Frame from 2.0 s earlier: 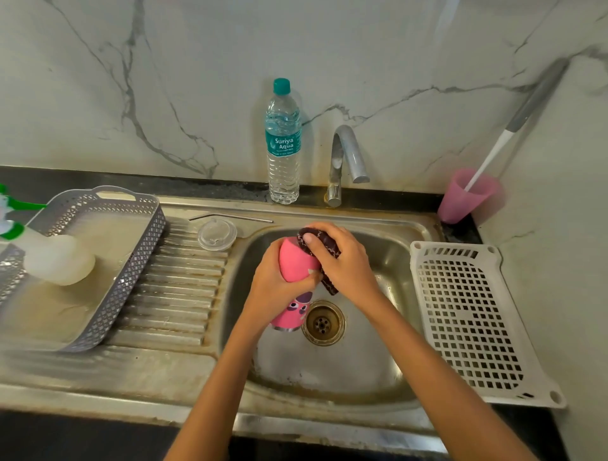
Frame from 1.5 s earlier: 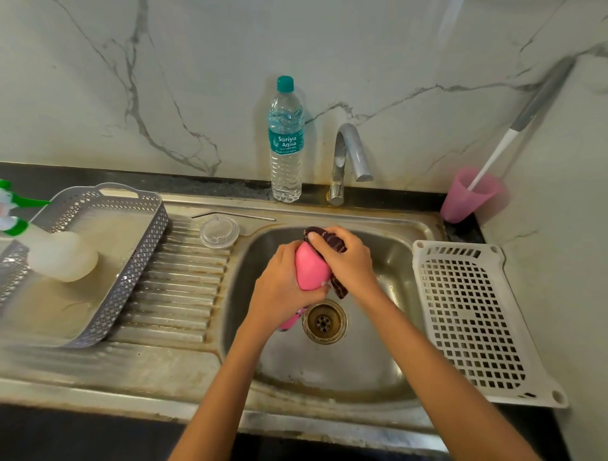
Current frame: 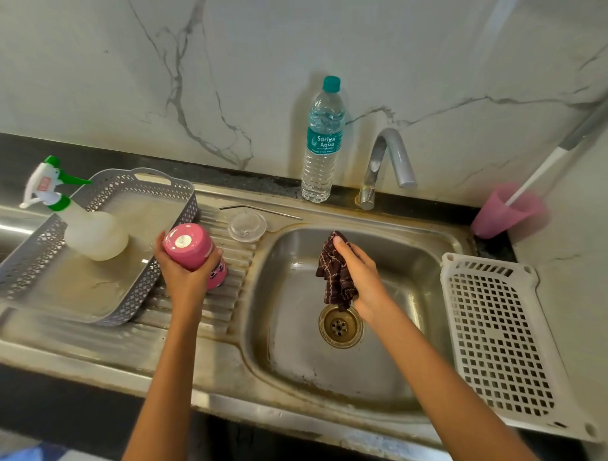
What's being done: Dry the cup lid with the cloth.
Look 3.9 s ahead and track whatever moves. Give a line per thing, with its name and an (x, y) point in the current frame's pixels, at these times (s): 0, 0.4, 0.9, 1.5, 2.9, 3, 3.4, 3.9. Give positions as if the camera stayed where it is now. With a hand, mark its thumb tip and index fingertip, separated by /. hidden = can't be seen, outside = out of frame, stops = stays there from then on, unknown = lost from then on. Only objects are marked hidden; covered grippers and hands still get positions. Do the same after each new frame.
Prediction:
dark maroon checked cloth: (336, 270) (340, 274) (357, 278) (366, 284) (353, 284) (358, 285) (359, 277) (367, 278)
clear round cup lid: (247, 225) (247, 225) (251, 223) (316, 273) (338, 280) (336, 286) (338, 294) (337, 288)
left hand: (222, 253)/(164, 230) (277, 240)/(248, 214) (272, 225)/(237, 210) (302, 243)/(333, 262) (332, 264)/(352, 272) (334, 268)/(351, 276) (332, 273)/(341, 277) (331, 271)/(343, 280)
right hand: (335, 240)/(334, 242) (334, 246)/(334, 246) (344, 261)/(350, 253) (357, 269)/(365, 256) (351, 292)/(346, 267) (352, 278)/(354, 263) (354, 273)/(354, 261) (359, 271)/(365, 260)

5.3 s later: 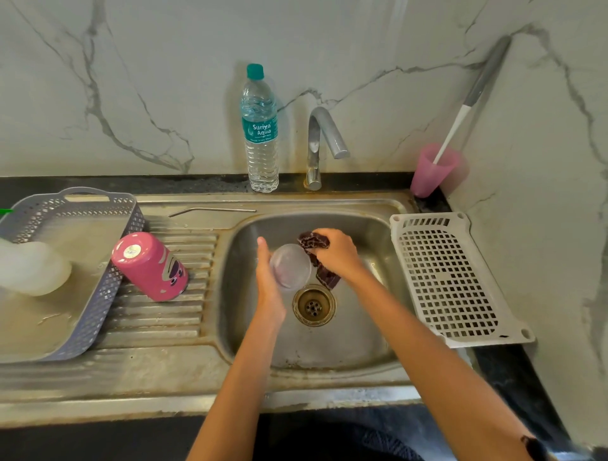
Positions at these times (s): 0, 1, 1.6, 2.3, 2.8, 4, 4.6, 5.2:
dark maroon checked cloth: (316, 255) (306, 274) (297, 273) (314, 286) (306, 267) (310, 258) (303, 280) (299, 250)
clear round cup lid: (290, 266) (283, 267) (290, 270) (299, 270) (300, 261) (289, 262) (276, 247) (246, 239)
left hand: (264, 239)/(290, 248) (276, 243)/(294, 250) (290, 244)/(300, 248) (294, 248)/(310, 252) (299, 240)/(316, 246) (278, 238)/(300, 244) (263, 225)/(272, 228) (266, 230)/(259, 232)
right hand: (313, 247)/(307, 236) (287, 259)/(294, 248) (301, 277)/(292, 259) (307, 263)/(298, 266) (308, 275)/(307, 260) (304, 239)/(301, 229) (294, 254)/(296, 256) (293, 225)/(295, 230)

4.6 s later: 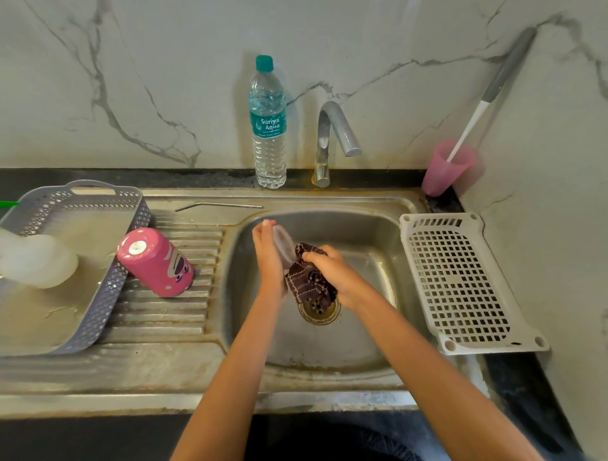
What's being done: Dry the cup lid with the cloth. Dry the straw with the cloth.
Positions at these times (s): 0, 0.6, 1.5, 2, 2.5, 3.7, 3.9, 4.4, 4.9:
dark maroon checked cloth: (310, 279) (306, 249) (301, 253) (308, 255) (324, 225) (328, 242) (329, 239) (324, 239) (321, 254)
clear round cup lid: (283, 246) (254, 237) (196, 227) stops
bent metal straw: (219, 204) (219, 204) (221, 202) (218, 197) (284, 186) (310, 243) (311, 235) (321, 239) (307, 240)
left hand: (270, 222)/(279, 226) (273, 228)/(266, 229) (219, 204)/(216, 198) (225, 201)/(232, 193) (286, 190)/(291, 184) (311, 226)/(314, 224) (311, 226)/(311, 221) (309, 226)/(311, 216) (297, 220)/(296, 217)
right hand: (301, 254)/(303, 255) (301, 224)/(302, 228) (297, 230)/(298, 235) (304, 232)/(305, 236) (336, 201)/(323, 203) (320, 211)/(319, 205) (326, 209)/(324, 203) (312, 217)/(312, 204) (308, 235)/(307, 223)

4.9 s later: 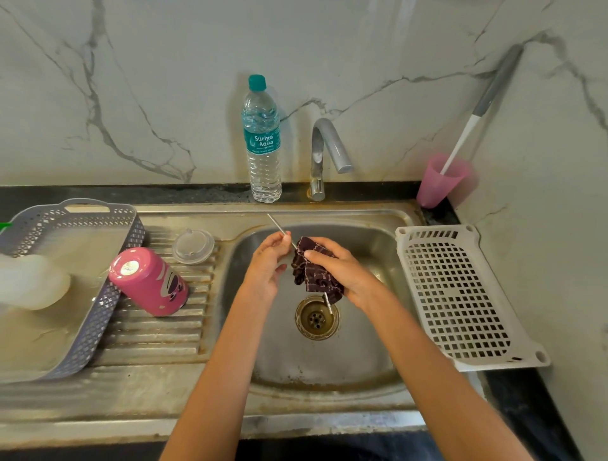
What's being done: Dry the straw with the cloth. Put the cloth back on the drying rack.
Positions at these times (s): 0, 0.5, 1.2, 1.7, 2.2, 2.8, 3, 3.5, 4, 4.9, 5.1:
dark maroon checked cloth: (316, 270) (313, 292) (314, 262) (323, 252) (320, 260) (324, 263) (325, 261) (335, 276) (344, 288) (365, 296) (352, 288)
bent metal straw: (302, 257) (289, 266) (306, 262) (256, 210) (204, 214) (209, 224) stops
left hand: (292, 236)/(291, 232) (275, 237)/(276, 234) (293, 250)/(298, 243) (257, 211)/(259, 206) (221, 213)/(230, 203) (234, 210)/(229, 205) (299, 229)/(306, 250) (313, 259)/(318, 262) (325, 254)/(333, 262) (350, 258)/(351, 260) (359, 286)/(341, 261)
right hand: (303, 252)/(302, 239) (299, 287)/(297, 265) (300, 253)/(306, 237) (318, 230)/(327, 221) (313, 241)/(322, 235) (316, 247)/(328, 234) (309, 262)/(332, 231) (337, 283)/(356, 240) (351, 280)/(351, 270) (376, 255)/(352, 263) (366, 285)/(365, 244)

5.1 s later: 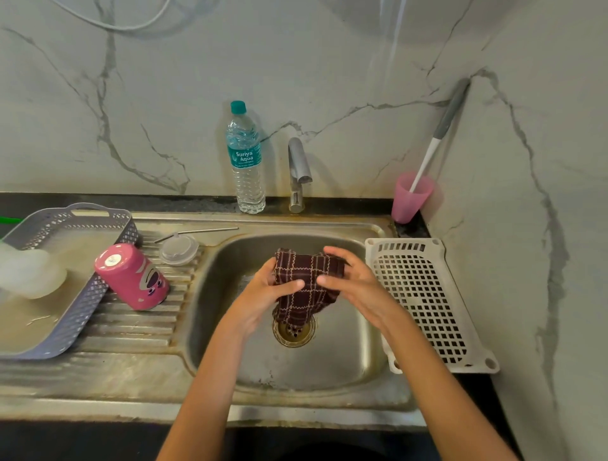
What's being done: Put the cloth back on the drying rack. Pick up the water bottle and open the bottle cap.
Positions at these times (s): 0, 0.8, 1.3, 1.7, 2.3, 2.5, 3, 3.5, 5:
dark maroon checked cloth: (306, 285) (349, 274) (412, 265) stops
clear water bottle with teal label: (245, 159) (245, 159) (245, 159) (245, 159) (245, 159) (245, 159) (247, 159) (257, 194) (295, 270)
teal bottle cap: (237, 107) (237, 107) (237, 107) (237, 107) (237, 107) (237, 107) (240, 108) (251, 144) (269, 217)
left hand: (310, 283)/(301, 263) (331, 259)/(328, 256) (399, 271)/(397, 244) (400, 271)/(397, 257) (233, 289)/(232, 283) (222, 279)/(222, 275) (223, 238)/(224, 234) (222, 191)/(213, 178) (292, 207)/(278, 206)
right hand: (315, 282)/(323, 248) (357, 249)/(357, 246) (421, 258)/(434, 241) (420, 270)/(431, 249) (280, 258)/(279, 245) (246, 213)/(259, 188) (227, 169)/(255, 151) (239, 204)/(257, 176) (273, 286)/(294, 254)

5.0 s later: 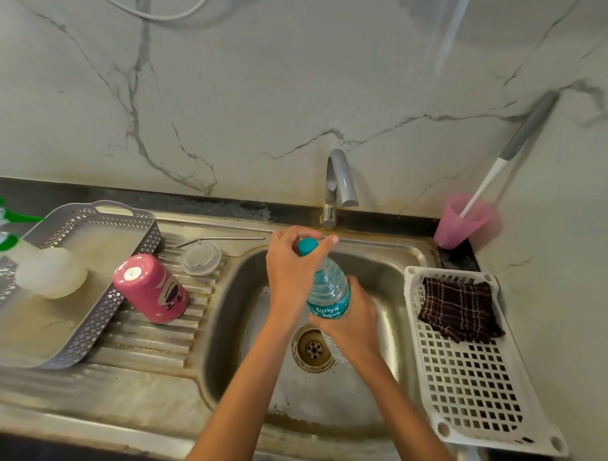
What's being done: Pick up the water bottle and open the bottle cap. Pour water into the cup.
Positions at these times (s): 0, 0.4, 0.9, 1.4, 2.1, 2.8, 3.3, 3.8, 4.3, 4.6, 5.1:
pink cartoon tumbler cup: (152, 288) (152, 288) (152, 288) (152, 288) (155, 291) (214, 287) (276, 301) (280, 306) (287, 316) stops
clear water bottle with teal label: (328, 302) (339, 305) (344, 298) (343, 298) (321, 309) (348, 292) (368, 265) (385, 251) (393, 243) (401, 239) (400, 234)
teal bottle cap: (307, 246) (269, 229) (269, 212) stops
left hand: (333, 235)/(317, 232) (264, 212)/(274, 225) (282, 214)/(270, 208) (287, 230)/(270, 218) (170, 285)/(190, 253) (226, 319)/(211, 255) (295, 336)/(268, 265) (294, 344)/(272, 275) (299, 355)/(278, 286) (302, 356)/(280, 290) (304, 355)/(280, 290)
right hand: (302, 318)/(327, 283) (317, 316)/(338, 286) (324, 313)/(342, 281) (320, 312)/(338, 279) (295, 322)/(320, 284) (322, 306)/(346, 261) (352, 295)/(357, 239) (366, 277)/(364, 228) (375, 273)/(369, 218) (382, 266)/(373, 214) (379, 263)/(366, 212)

